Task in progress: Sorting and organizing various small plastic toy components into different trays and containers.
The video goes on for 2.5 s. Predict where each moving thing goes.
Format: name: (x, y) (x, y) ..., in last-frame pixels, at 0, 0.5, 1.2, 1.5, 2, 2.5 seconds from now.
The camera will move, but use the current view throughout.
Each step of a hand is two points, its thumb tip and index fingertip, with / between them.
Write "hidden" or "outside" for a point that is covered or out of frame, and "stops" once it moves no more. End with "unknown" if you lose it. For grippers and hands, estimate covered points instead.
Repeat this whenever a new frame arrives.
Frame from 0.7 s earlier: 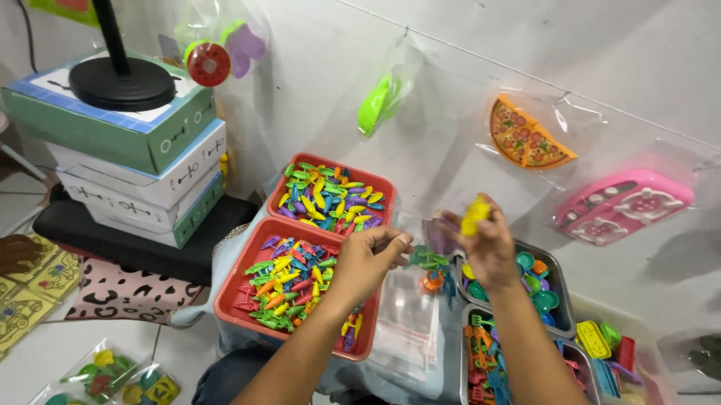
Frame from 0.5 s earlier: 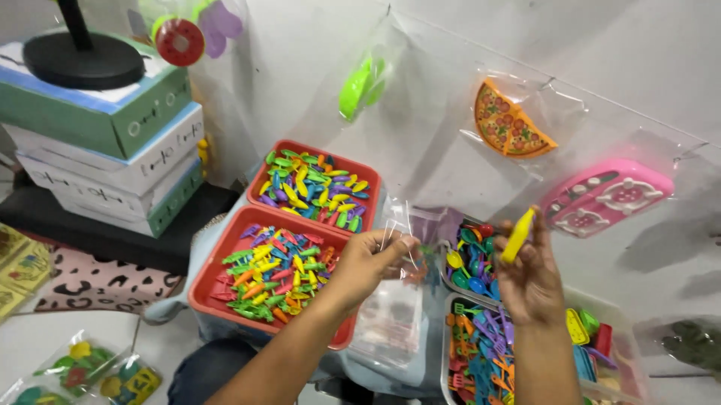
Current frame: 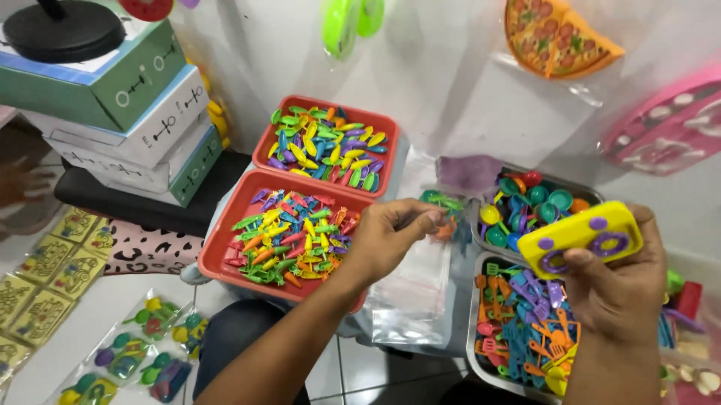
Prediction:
yellow toy stove with purple burners: (580, 240) (552, 218) (524, 223) (500, 232) (500, 230) (494, 235)
clear plastic bag with small toys: (444, 214) (460, 212) (468, 213) (459, 213) (458, 214) (453, 213)
left hand: (437, 220)/(445, 215) (455, 241)/(459, 239) (467, 268)/(471, 262) (461, 264)/(465, 258) (460, 261)/(459, 255) (458, 259)/(461, 250)
right hand: (573, 257)/(614, 216) (560, 236)/(553, 209) (532, 241)/(553, 210) (516, 251)/(531, 217) (514, 246)/(526, 212) (511, 251)/(528, 202)

